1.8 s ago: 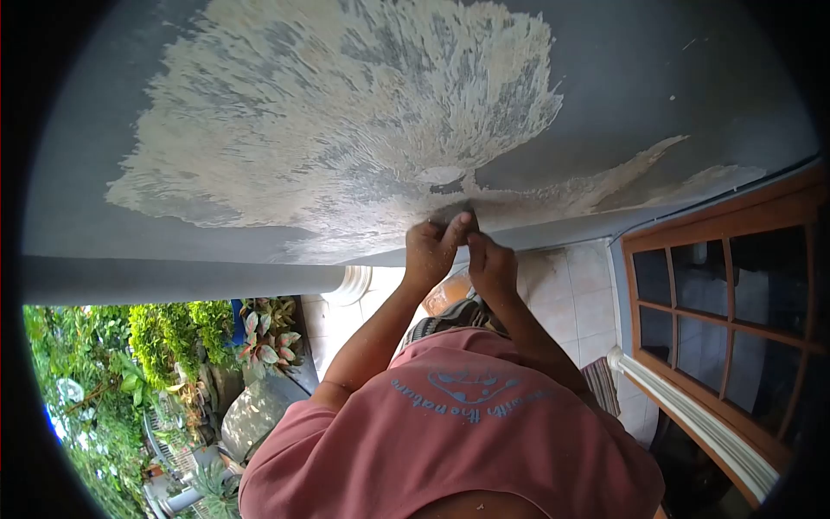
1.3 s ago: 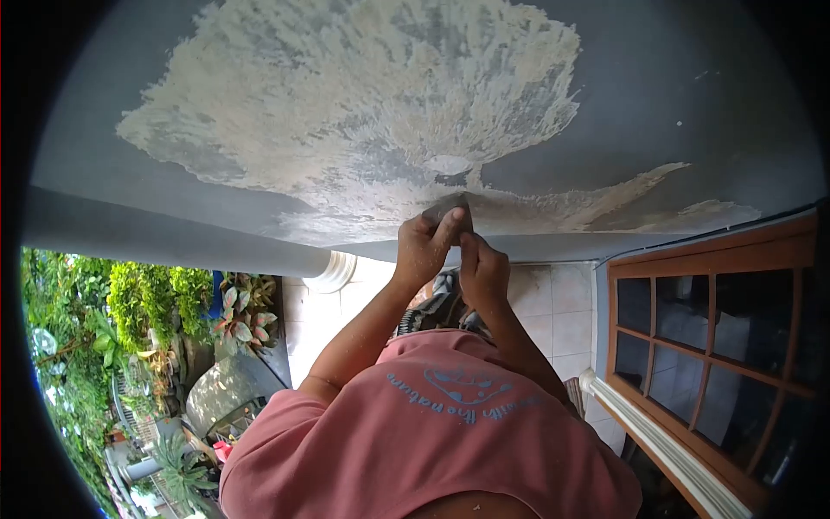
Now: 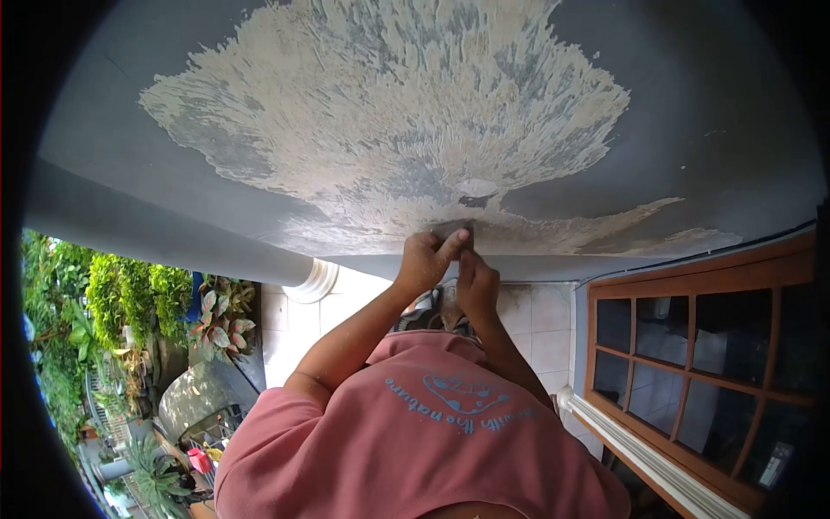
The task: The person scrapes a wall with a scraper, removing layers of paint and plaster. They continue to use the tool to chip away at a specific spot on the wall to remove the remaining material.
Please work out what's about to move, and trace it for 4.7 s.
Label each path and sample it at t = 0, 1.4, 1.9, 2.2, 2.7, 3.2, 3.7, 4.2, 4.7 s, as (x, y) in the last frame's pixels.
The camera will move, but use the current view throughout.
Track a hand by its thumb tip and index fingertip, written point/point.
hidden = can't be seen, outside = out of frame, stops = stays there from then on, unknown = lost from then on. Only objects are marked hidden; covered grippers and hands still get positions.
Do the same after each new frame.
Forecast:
metal paint scraper: (456, 241) (457, 242) (458, 239) (460, 239) (463, 238) (466, 221) (459, 230) (452, 230) (453, 234)
left hand: (461, 235)/(452, 254) (460, 238)/(449, 257) (463, 237)/(449, 252) (464, 237)/(449, 253) (470, 234)/(446, 258) (474, 218)/(457, 240) (466, 230)/(455, 239) stops

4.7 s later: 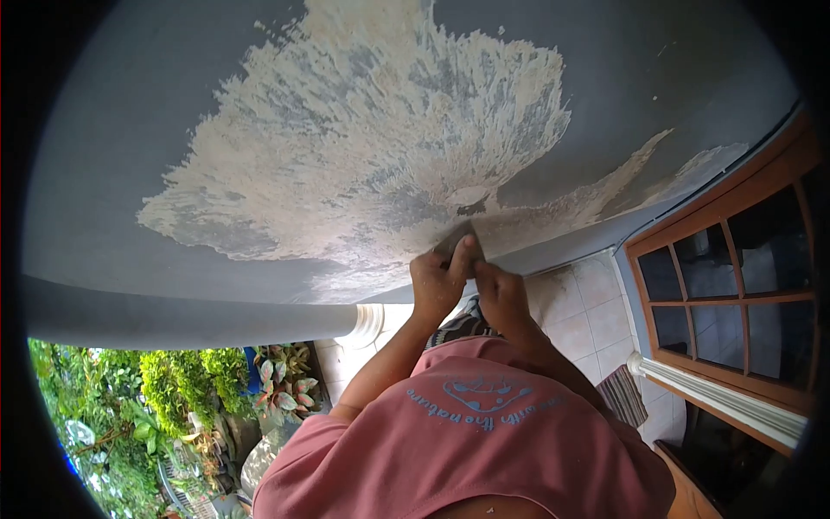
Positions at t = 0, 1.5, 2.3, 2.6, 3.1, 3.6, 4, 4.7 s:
metal paint scraper: (464, 245) (472, 234) (479, 226) (474, 241) (469, 243) (480, 234) (497, 228) (510, 230)
left hand: (471, 240)/(468, 256) (477, 230)/(472, 243) (485, 226)/(480, 244) (480, 234)/(481, 244) (476, 236)/(476, 242) (482, 233)/(486, 256) (497, 226)/(499, 252) (503, 228)/(531, 234)
right hand: (481, 265)/(478, 272) (485, 253)/(479, 260) (492, 252)/(487, 261) (487, 262)/(482, 271) (485, 263)/(480, 272) (494, 250)/(490, 259) (504, 245)/(499, 253) (509, 251)/(501, 242)

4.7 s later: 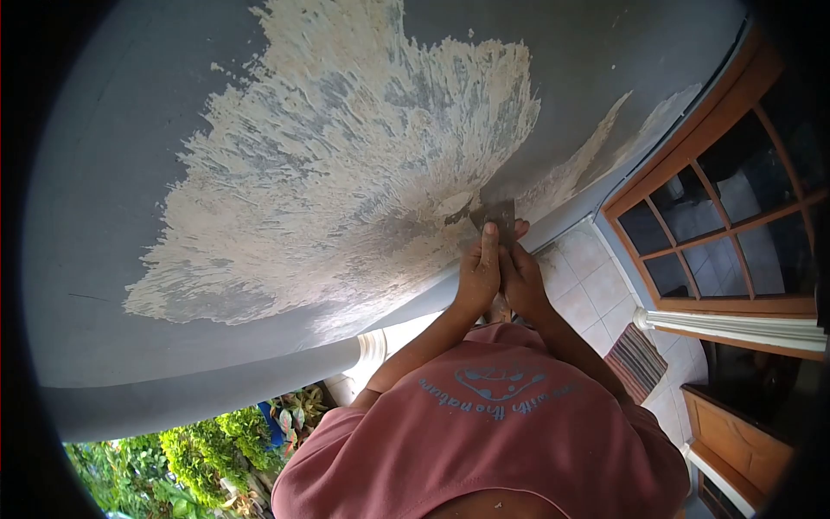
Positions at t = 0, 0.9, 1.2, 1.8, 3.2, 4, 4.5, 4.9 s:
metal paint scraper: (497, 227) (499, 228) (498, 229) (497, 227) (496, 229) (488, 226) (481, 231) (479, 227)
left hand: (491, 227)/(518, 226) (494, 224)/(519, 228) (493, 222)/(517, 230) (494, 224)/(517, 229) (493, 226)/(522, 240) (485, 225)/(510, 235) (477, 231)/(504, 244) (477, 226)/(508, 242)
right hand: (501, 247)/(490, 241) (500, 249)/(496, 254) (498, 247)/(492, 250) (498, 250)/(492, 251) (497, 255)/(495, 258) (490, 255)/(486, 259) stops

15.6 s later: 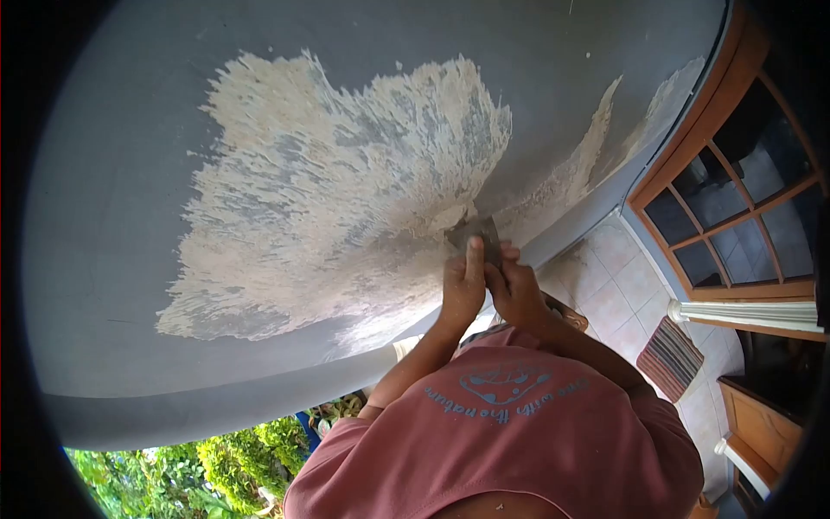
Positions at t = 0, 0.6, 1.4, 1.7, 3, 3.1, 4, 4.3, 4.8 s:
metal paint scraper: (480, 241) (481, 246) (481, 247) (479, 249) (485, 242) (486, 242) (492, 232) (498, 233) (497, 239)
right hand: (488, 264)/(484, 264) (487, 272)/(481, 274) (485, 271)/(480, 279) (481, 275)/(474, 286) (496, 267)/(490, 278) (495, 268)/(490, 278) (493, 249)/(487, 249) (501, 255)/(496, 267) (500, 261)/(493, 268)

